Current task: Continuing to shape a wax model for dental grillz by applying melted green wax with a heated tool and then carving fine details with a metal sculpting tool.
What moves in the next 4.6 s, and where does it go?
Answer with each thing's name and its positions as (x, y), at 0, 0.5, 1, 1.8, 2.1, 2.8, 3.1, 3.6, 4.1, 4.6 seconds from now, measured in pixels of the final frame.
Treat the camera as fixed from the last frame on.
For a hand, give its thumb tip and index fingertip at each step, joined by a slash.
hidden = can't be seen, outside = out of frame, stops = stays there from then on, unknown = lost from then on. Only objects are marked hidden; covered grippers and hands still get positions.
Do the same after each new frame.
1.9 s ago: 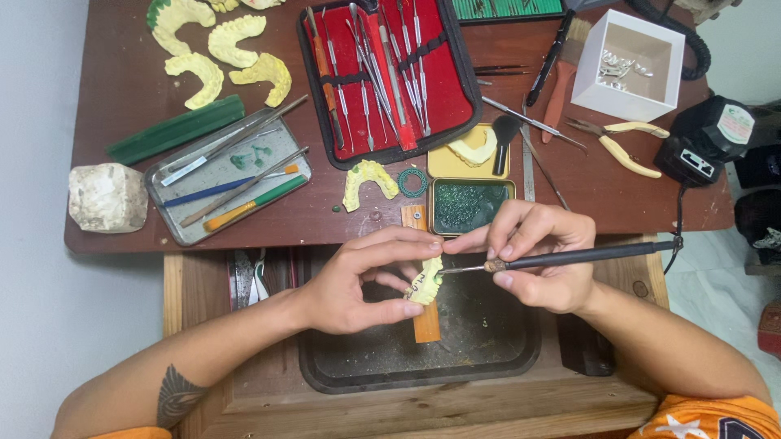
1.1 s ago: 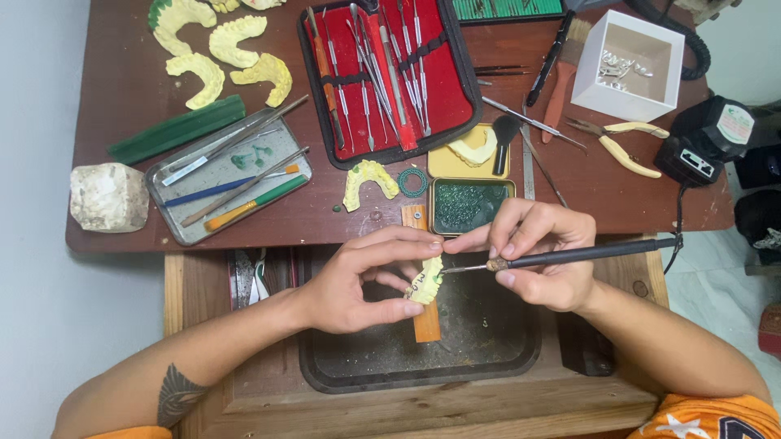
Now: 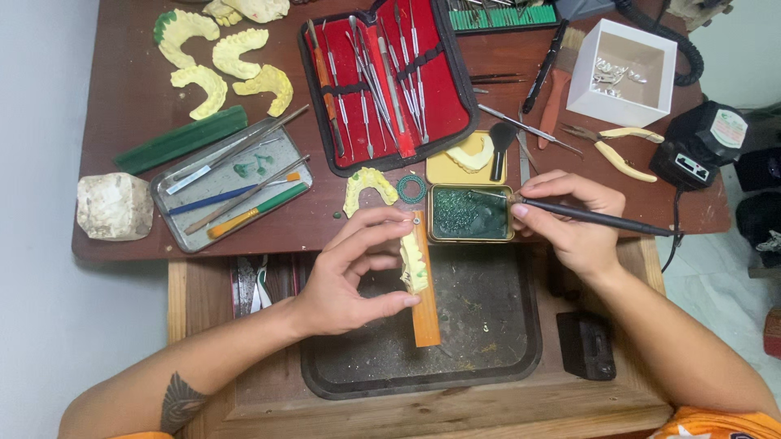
yellow dental cast with green wax spot: (412, 262) (410, 257) (414, 269) (405, 276) (407, 275) (410, 275) stops
left hand: (417, 301)/(410, 227) (415, 296)/(406, 221) (418, 304)/(412, 241) (416, 295)/(400, 268) (413, 291)/(401, 268) (410, 287)/(405, 265) (406, 282)/(405, 263) (401, 282)/(409, 264) stops

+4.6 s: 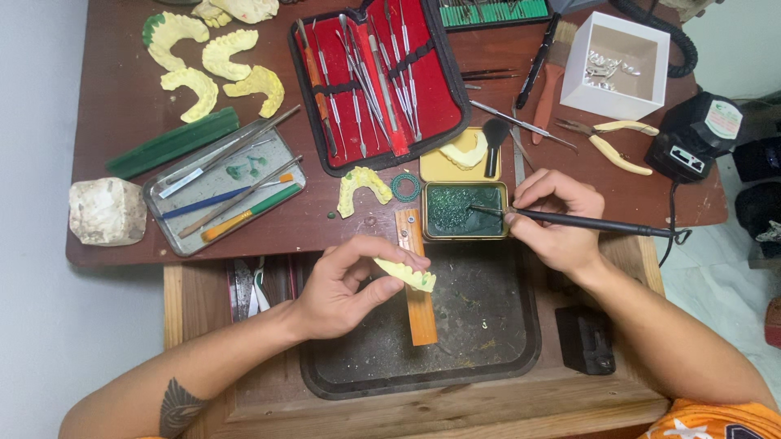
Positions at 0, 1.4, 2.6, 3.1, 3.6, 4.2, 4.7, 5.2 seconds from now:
left hand: (401, 281)/(406, 259) (401, 282)/(406, 260) (401, 281)/(406, 259) (401, 281)/(406, 259) (401, 281)/(406, 261) (399, 279)/(405, 260) (392, 268)/(396, 242) (389, 259)/(391, 230)

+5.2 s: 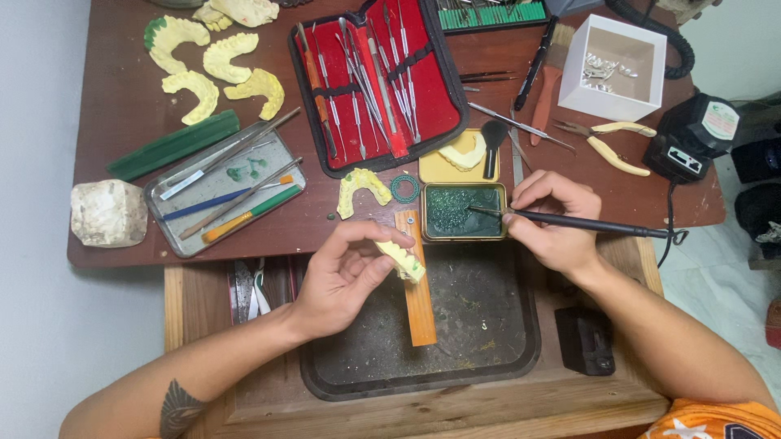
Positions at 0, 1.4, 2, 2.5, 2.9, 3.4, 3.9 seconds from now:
yellow dental cast with green wax spot: (403, 261) (407, 261) (412, 273) stops
black corded electric wax pen: (571, 222) (573, 222) (554, 271) (545, 272) (544, 263) stops
left hand: (388, 260)/(390, 231) (414, 301)/(400, 227) (418, 316)/(414, 241) (416, 319)/(419, 247) (415, 317)/(414, 247) stops
right hand: (501, 211)/(516, 208) (502, 211)/(519, 207) (490, 288)/(504, 267) (488, 297)/(502, 273) (483, 289)/(495, 266) (470, 287)/(485, 266) (466, 294)/(485, 269)

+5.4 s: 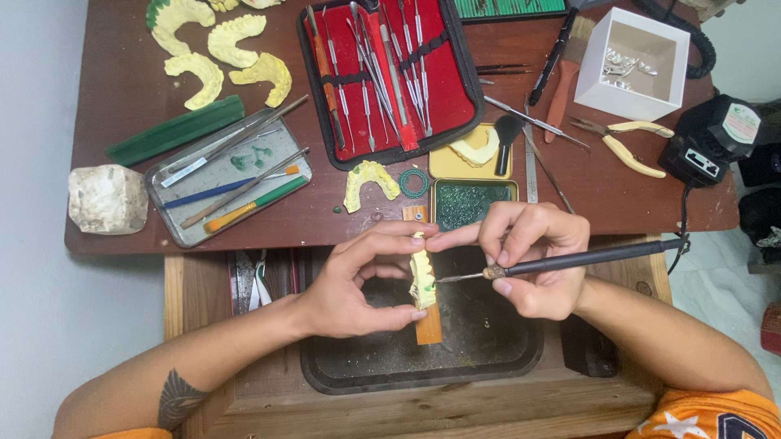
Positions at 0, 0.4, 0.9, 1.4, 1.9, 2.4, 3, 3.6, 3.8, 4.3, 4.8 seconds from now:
black corded electric wax pen: (561, 262) (563, 260) (562, 260) (563, 259) (596, 232) (593, 216) (585, 214) stops
right hand: (495, 288)/(510, 266) (496, 286)/(511, 265) (496, 284)/(511, 263) (498, 284)/(512, 262) (532, 250)/(546, 229) (519, 210)/(541, 202) (510, 205)/(528, 201) stops

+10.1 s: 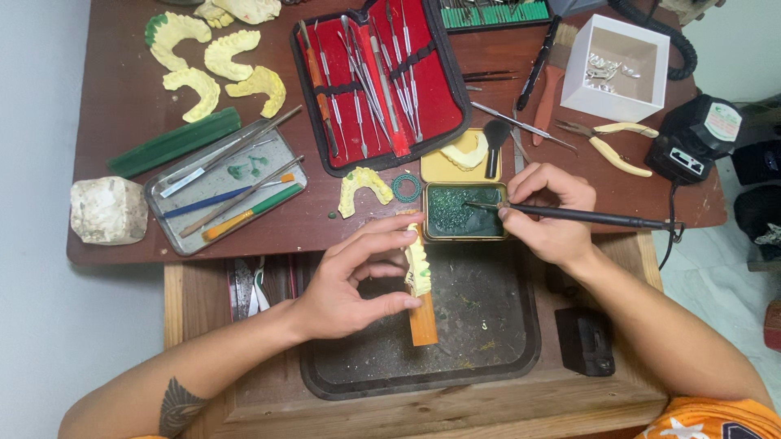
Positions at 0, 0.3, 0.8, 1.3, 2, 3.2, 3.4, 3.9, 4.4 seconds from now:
yellow dental cast with green wax spot: (417, 265) (415, 264) (412, 269) (406, 281) (404, 290) stops
black corded electric wax pen: (572, 215) (573, 215) (578, 214) (556, 276) (530, 279) (528, 286) stops
left hand: (419, 303)/(415, 237) (421, 303)/(413, 229) (417, 307)/(410, 231) (413, 314)/(401, 259) (418, 312)/(395, 277) stops
right hand: (497, 204)/(514, 203) (498, 205)/(516, 202) (504, 206)/(522, 203) (489, 290)/(497, 262) (479, 297)/(490, 274) (474, 302)/(486, 279) stops

